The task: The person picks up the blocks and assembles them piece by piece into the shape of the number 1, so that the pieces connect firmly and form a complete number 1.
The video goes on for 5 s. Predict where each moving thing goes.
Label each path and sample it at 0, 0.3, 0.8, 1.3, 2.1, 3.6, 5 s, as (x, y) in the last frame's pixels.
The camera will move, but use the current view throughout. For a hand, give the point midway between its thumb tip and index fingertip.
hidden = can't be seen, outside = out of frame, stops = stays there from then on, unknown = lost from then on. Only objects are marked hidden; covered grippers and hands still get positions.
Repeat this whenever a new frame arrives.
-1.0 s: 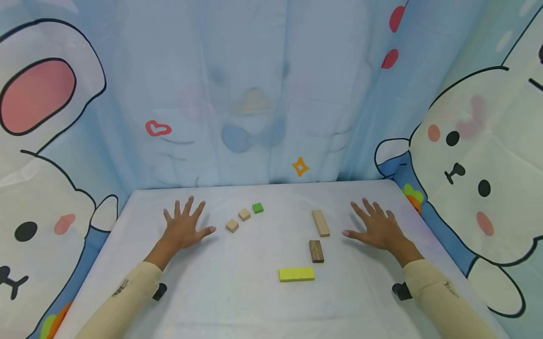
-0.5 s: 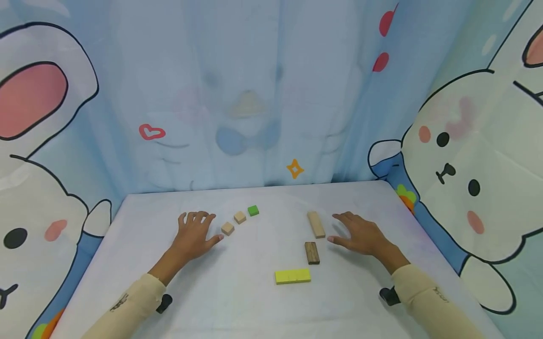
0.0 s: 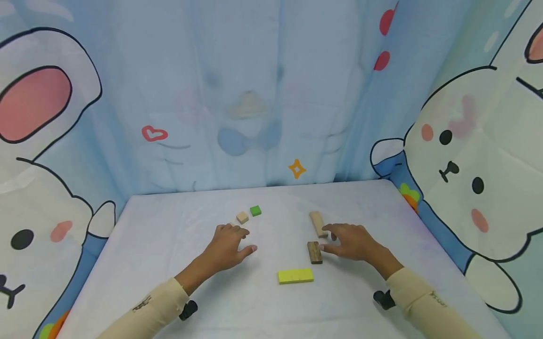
yellow rectangular block: (295, 276) (295, 276) (295, 276) (296, 276) (296, 274) (281, 266) (281, 266)
left hand: (268, 238) (282, 248) (293, 261) (298, 274) (298, 272) (284, 264) (283, 264)
right hand: (335, 237) (329, 242) (327, 247) (327, 250) (328, 250) (328, 250) (325, 246)

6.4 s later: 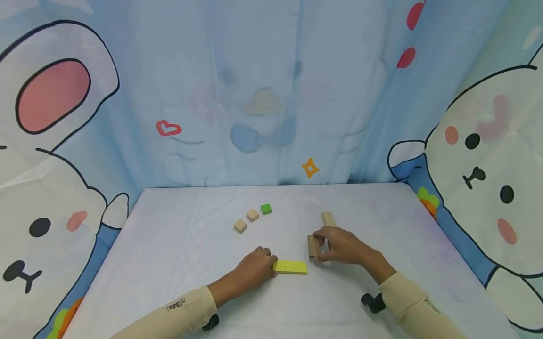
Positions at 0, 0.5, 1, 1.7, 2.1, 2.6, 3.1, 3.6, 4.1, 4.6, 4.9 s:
dark brown wooden block: (313, 246) (305, 243) (304, 244) (298, 247) (293, 247) (290, 248) stops
right hand: (328, 244) (320, 243) (319, 242) (312, 245) (308, 246) (305, 247) stops

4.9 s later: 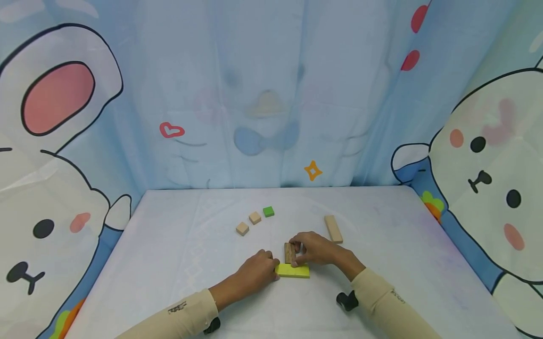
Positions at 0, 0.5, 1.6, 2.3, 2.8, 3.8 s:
right hand: (304, 252) (308, 249) (341, 231) (348, 228) stops

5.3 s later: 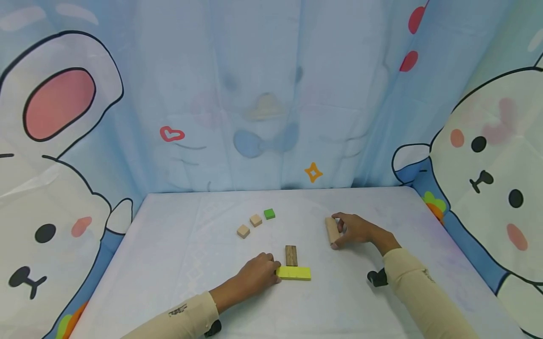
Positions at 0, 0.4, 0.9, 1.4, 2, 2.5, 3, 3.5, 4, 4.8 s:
long light wooden block: (333, 230) (329, 229) (325, 229) (322, 229) (316, 230) (310, 230) (306, 230) (302, 230) (298, 229) (294, 229)
right hand: (345, 230) (341, 229) (337, 228) (334, 228) (328, 228) (323, 228) (318, 229) (315, 228) (311, 228) (307, 227)

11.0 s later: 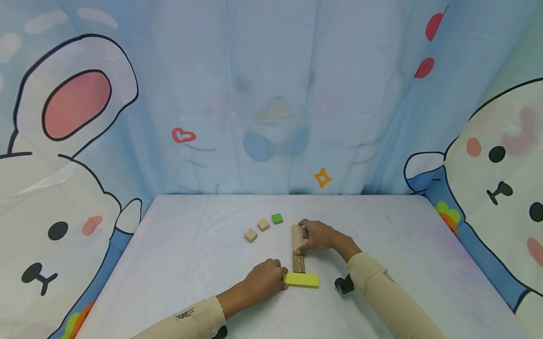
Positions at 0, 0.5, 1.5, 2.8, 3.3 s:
right hand: (311, 237) (311, 237) (307, 221) (295, 216) (292, 218)

